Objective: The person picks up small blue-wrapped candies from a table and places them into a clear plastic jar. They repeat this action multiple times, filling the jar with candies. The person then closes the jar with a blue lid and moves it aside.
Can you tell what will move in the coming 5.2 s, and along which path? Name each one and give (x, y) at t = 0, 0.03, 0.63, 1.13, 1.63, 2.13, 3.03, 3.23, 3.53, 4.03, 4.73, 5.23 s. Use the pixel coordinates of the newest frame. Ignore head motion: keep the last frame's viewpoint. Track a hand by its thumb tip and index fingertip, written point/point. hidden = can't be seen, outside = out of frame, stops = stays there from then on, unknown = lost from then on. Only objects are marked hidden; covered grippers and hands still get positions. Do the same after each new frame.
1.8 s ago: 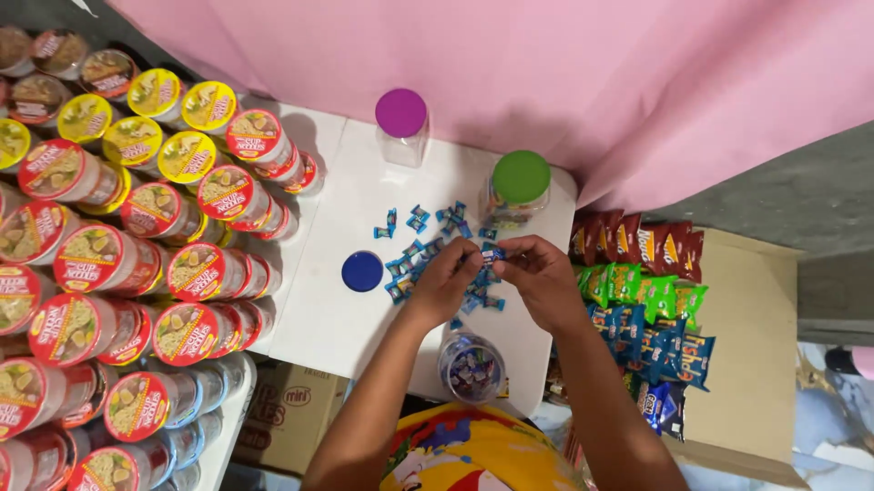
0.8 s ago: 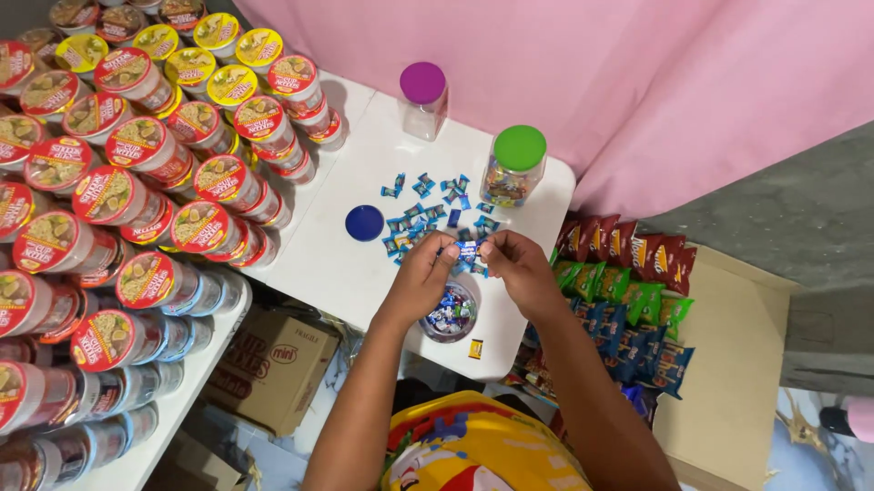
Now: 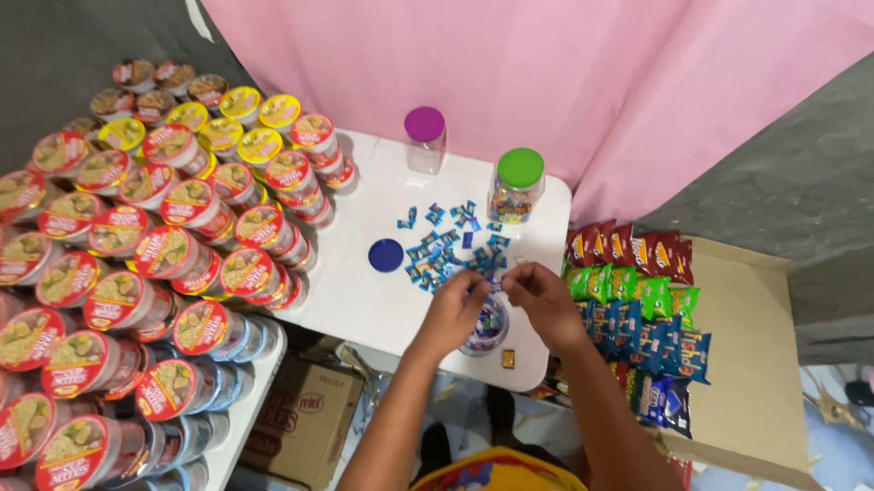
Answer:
blue and white wrapped candy: hidden hidden hidden (462, 316) (495, 305) (509, 299) (489, 304) (487, 304) hidden hidden hidden hidden
left hand: (486, 285)/(482, 285) (487, 287)/(483, 287) (488, 300)/(484, 304) (471, 325)/(463, 299) (510, 317)/(483, 277) (512, 309)/(507, 305) (486, 310)/(485, 311) (482, 313)/(477, 315) (473, 314)/(466, 321) (439, 302)/(433, 302) (417, 255)/(413, 250) (418, 237)/(421, 229)
right hand: (507, 282)/(507, 282) (507, 283)/(507, 284) (508, 291)/(506, 289) (507, 293)/(502, 292) (505, 301)/(497, 296) (506, 283)/(505, 291) (499, 296)/(491, 292) (498, 295)/(492, 291) (500, 285)/(498, 285) (516, 259)/(509, 260) (459, 239)/(458, 238) (463, 235)/(464, 243)

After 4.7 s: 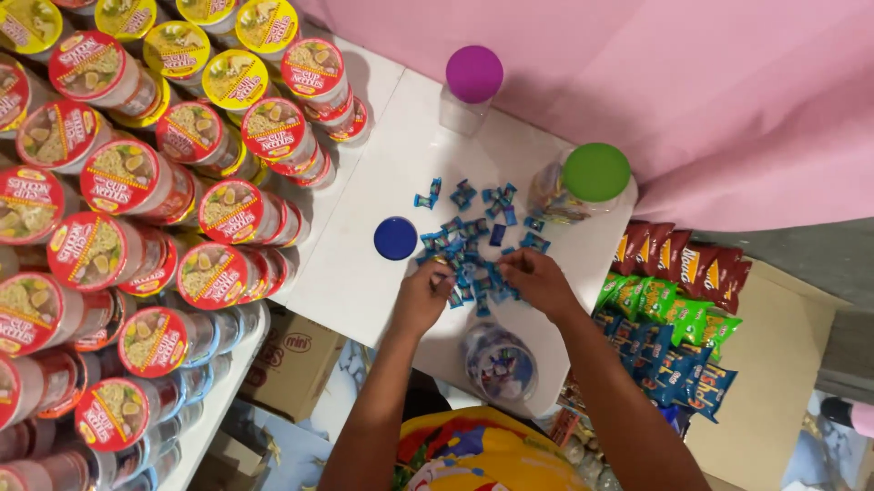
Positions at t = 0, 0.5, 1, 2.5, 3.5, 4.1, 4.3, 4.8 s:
purple-blue wrapped candy: (509, 215) (509, 215) (509, 215) (509, 215) (509, 215) (509, 215) (515, 231) (507, 245)
left hand: (452, 283)/(448, 276) (455, 257)/(460, 247) (474, 292)/(479, 281) (470, 284)/(478, 269) (476, 271)/(467, 253) (477, 259)/(482, 255) (481, 257)/(484, 252) (477, 271)/(477, 244)
right hand: (504, 270)/(502, 265) (508, 260)/(506, 266) (511, 316)/(508, 298) (527, 278)/(523, 270) (513, 245)/(520, 240) (511, 235)/(519, 235) (511, 232)/(523, 221) (516, 244)/(513, 245)

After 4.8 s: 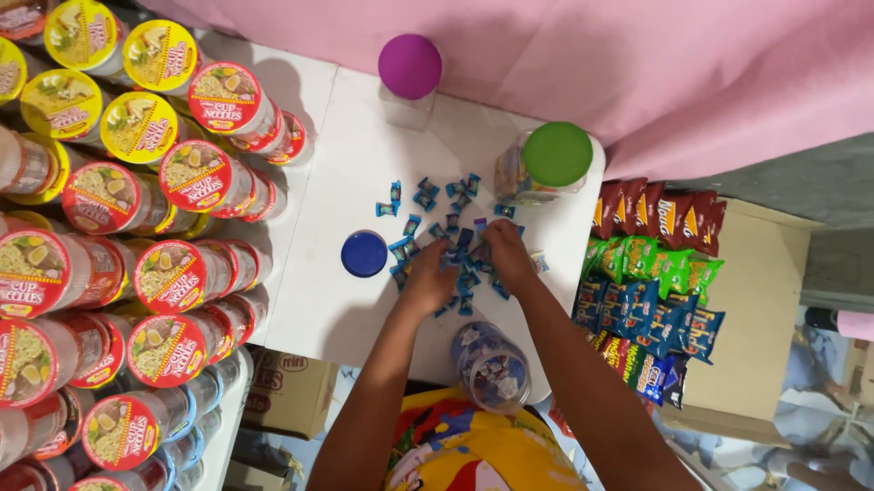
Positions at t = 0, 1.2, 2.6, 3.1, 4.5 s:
clear candy jar with green lid: (545, 162) (559, 190) (553, 184) (540, 189) (548, 177)
left hand: (451, 266)/(446, 238) (562, 213)/(588, 160) (568, 210)/(560, 146) (531, 182)/(530, 143) (533, 167)/(526, 141)
right hand: (487, 230)/(483, 231) (540, 226)/(599, 164) (539, 223)/(590, 165) (551, 216)/(579, 163) (535, 198)/(586, 180)

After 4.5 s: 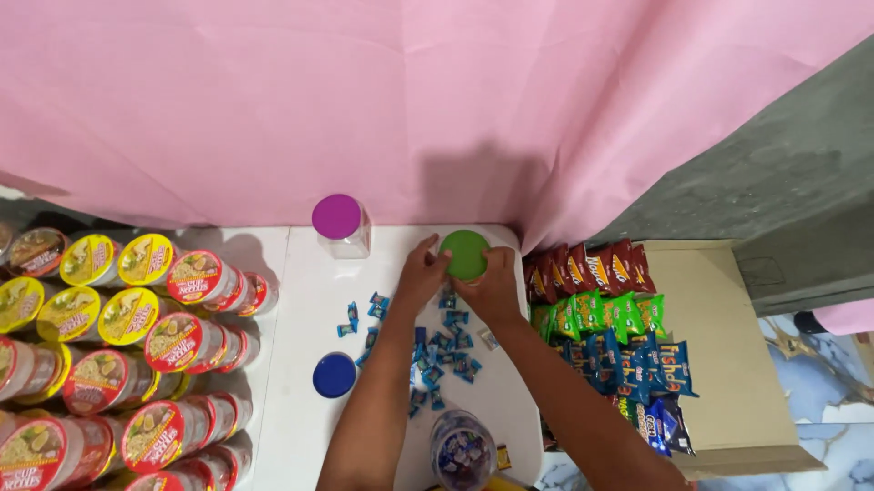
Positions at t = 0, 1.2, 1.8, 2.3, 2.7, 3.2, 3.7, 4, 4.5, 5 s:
clear candy jar with green lid: (464, 261) (457, 281) (471, 280) (470, 273) (467, 273) (474, 283) (464, 270) stops
left hand: (450, 256)/(440, 240) (463, 300)/(437, 233) (460, 299)/(441, 236) (470, 299)/(447, 241) (466, 307)/(446, 244) (466, 315)/(446, 259) (442, 307)/(439, 298) (459, 327)/(458, 319) (405, 386)/(403, 374) (413, 428)/(394, 417)
right hand: (452, 279)/(483, 253) (482, 301)/(439, 258) (492, 299)/(451, 271) (469, 299)/(464, 240) (474, 307)/(451, 257) (458, 255)/(502, 261) (498, 289)/(497, 280) (500, 344)/(514, 337) (480, 364)/(485, 359) (441, 378)/(448, 362)

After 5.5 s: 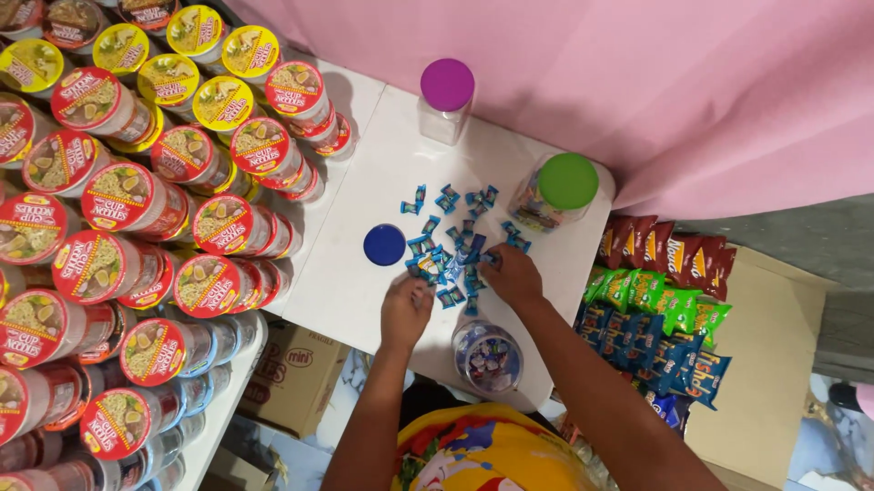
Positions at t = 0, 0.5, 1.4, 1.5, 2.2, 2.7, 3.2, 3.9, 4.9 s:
pale blue and white wrapped candy: hidden hidden (503, 264) (507, 265) (519, 277) (523, 305) (523, 318) (524, 337) (530, 402)
light blue wrapped candy: hidden hidden hidden hidden (455, 293) (467, 309) hidden hidden (471, 379)
left hand: (434, 297)/(427, 289) (462, 276)/(456, 259) (463, 266)/(453, 255) (465, 270)/(454, 260) (446, 272)/(464, 284) (465, 294)/(471, 288) (509, 310)/(511, 302) (507, 324)/(504, 321) (498, 378)/(498, 377)
right hand: (482, 265)/(492, 256) (478, 256)/(485, 251) (514, 256)/(504, 247) (512, 270)/(507, 253) (507, 282)/(504, 269) (537, 282)/(520, 262) (515, 314)/(531, 257) (531, 329)/(529, 324) (534, 376)/(533, 366)

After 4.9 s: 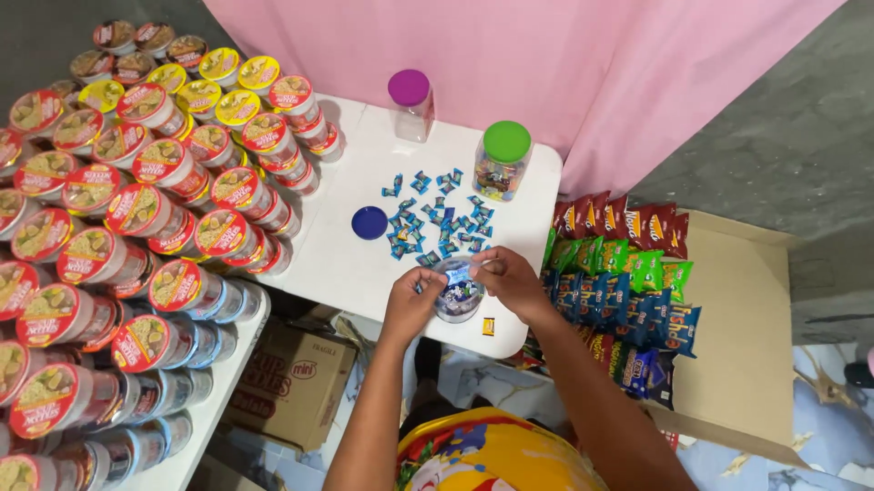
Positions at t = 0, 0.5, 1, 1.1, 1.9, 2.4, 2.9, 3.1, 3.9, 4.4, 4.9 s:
light blue wrapped candy: (419, 286) (451, 283) (475, 274) (472, 274) (445, 266) (462, 267) hidden hidden hidden hidden hidden
dark blue wrapped candy: (448, 214) (448, 214) (448, 214) (448, 214) (448, 214) (448, 214) (448, 214) (448, 214) (448, 214) (441, 216) (437, 194)
left hand: (442, 282)/(443, 286) (454, 294)/(448, 260) (457, 293)/(465, 273) (468, 290)/(466, 278) (455, 272)/(450, 247) (451, 268)/(453, 262) (447, 280)/(442, 268) (432, 279)/(429, 272) (421, 227)/(432, 210) (431, 225)/(432, 203) (426, 192)/(437, 204)
right hand: (471, 274)/(471, 270) (474, 281)/(469, 275) (489, 262)/(487, 263) (487, 265)/(485, 263) (471, 279)/(465, 267) (471, 271)/(466, 260) (473, 275)/(479, 267) (492, 261)/(488, 262) (451, 220)/(447, 218) (443, 217)/(445, 206) (444, 197)/(446, 193)

